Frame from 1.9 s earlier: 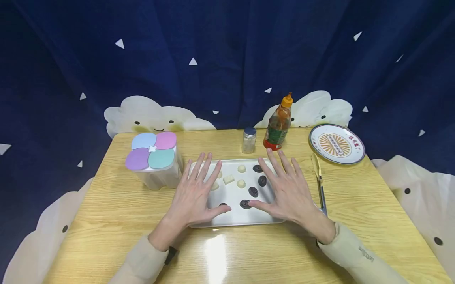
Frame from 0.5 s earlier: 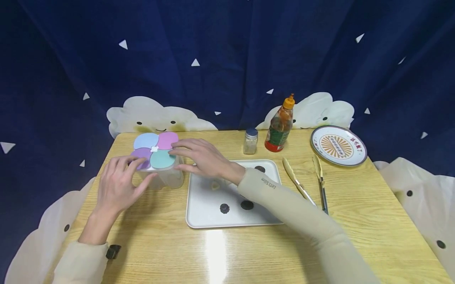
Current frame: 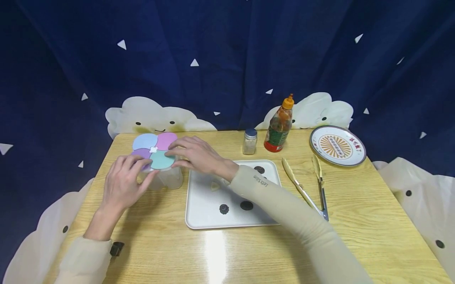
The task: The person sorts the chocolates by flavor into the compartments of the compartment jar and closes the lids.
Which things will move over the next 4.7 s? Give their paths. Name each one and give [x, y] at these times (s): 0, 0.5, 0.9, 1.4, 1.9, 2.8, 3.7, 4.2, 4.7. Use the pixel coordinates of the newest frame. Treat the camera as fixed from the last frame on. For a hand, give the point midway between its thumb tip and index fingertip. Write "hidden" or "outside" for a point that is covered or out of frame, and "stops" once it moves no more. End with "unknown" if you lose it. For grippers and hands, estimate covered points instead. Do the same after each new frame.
green flip lid of the compartment jar: [161, 160] [162, 160] [162, 160] [162, 157] [160, 152] [155, 144] stops
left hand: [155, 166] [155, 166] [155, 165] [155, 161] [151, 155] [145, 148] stops
right hand: [171, 161] [171, 160] [171, 160] [171, 156] [169, 150] [208, 155] [304, 176] [317, 193] [315, 195]

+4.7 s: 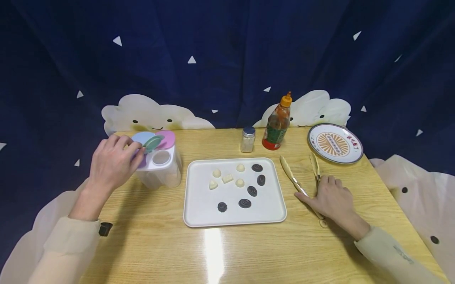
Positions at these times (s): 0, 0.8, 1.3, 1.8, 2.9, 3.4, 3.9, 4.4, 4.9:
metal tongs with yellow tips: [309, 184] [308, 177] [315, 175] [305, 186] [290, 188] [283, 181] [248, 171] [216, 157] [196, 156]
oval dark chocolate: [261, 180] [261, 180] [261, 180] [261, 180] [261, 180] [251, 171] [214, 163] [178, 152] [161, 153]
right hand: [313, 192] [318, 185] [327, 181] [317, 190] [304, 192] [296, 183] [261, 171] [229, 158] [210, 156]

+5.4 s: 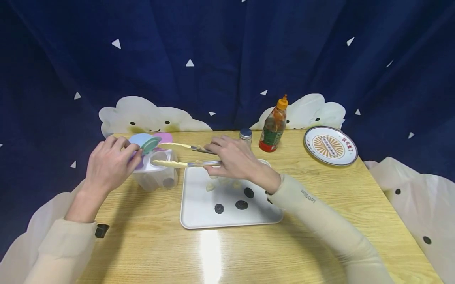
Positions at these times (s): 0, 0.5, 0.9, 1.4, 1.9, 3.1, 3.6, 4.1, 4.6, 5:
metal tongs with yellow tips: [194, 156] [221, 158] [251, 161] [271, 173] [277, 174] [280, 176] [274, 171] [246, 164] [211, 157] [196, 156]
oval dark chocolate: [254, 170] [254, 170] [254, 170] [254, 170] [254, 170] [254, 169] [244, 164] [214, 156] [177, 153] [161, 153]
right hand: [208, 158] [233, 160] [262, 165] [282, 176] [291, 178] [295, 181] [289, 176] [261, 168] [227, 160] [212, 158]

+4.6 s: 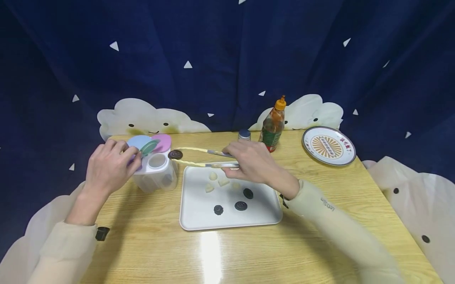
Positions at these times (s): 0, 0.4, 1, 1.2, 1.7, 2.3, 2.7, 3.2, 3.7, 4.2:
metal tongs with yellow tips: [210, 158] [194, 157] [192, 158] [197, 157] [236, 159] [271, 182] [274, 192] [277, 200] [277, 200] [277, 195]
oval dark chocolate: [176, 155] [160, 155] hidden hidden hidden hidden hidden hidden hidden hidden
right hand: [226, 161] [211, 159] [208, 160] [213, 160] [250, 163] [286, 185] [291, 196] [292, 204] [293, 204] [292, 199]

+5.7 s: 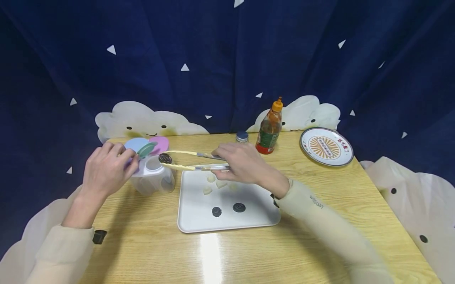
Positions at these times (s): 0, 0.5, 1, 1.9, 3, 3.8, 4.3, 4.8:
metal tongs with yellow tips: [199, 161] [187, 161] [196, 162] [257, 182] [268, 212] [264, 208] [250, 191] [222, 171]
oval dark chocolate: [165, 159] [155, 159] hidden hidden hidden hidden hidden hidden
oval dark chocolate: [239, 207] [239, 207] [239, 207] [239, 207] [239, 207] [234, 203] [216, 184] [188, 167]
right hand: [216, 164] [203, 162] [213, 164] [272, 187] [283, 216] [279, 212] [262, 194] [236, 175]

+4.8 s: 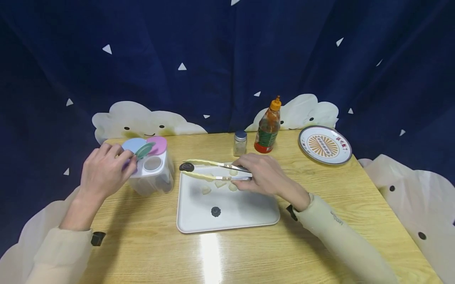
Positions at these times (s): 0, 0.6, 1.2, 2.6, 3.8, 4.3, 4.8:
metal tongs with yellow tips: [220, 171] [192, 160] [186, 160] [242, 195] [246, 213] [240, 204] [216, 182]
oval dark chocolate: [187, 167] [159, 158] [153, 159] hidden hidden hidden hidden
round fluted dark chocolate: [215, 211] [215, 211] [215, 211] [215, 211] [215, 211] [207, 201] [184, 179]
right hand: [235, 175] [208, 164] [201, 162] [255, 198] [259, 215] [252, 206] [233, 185]

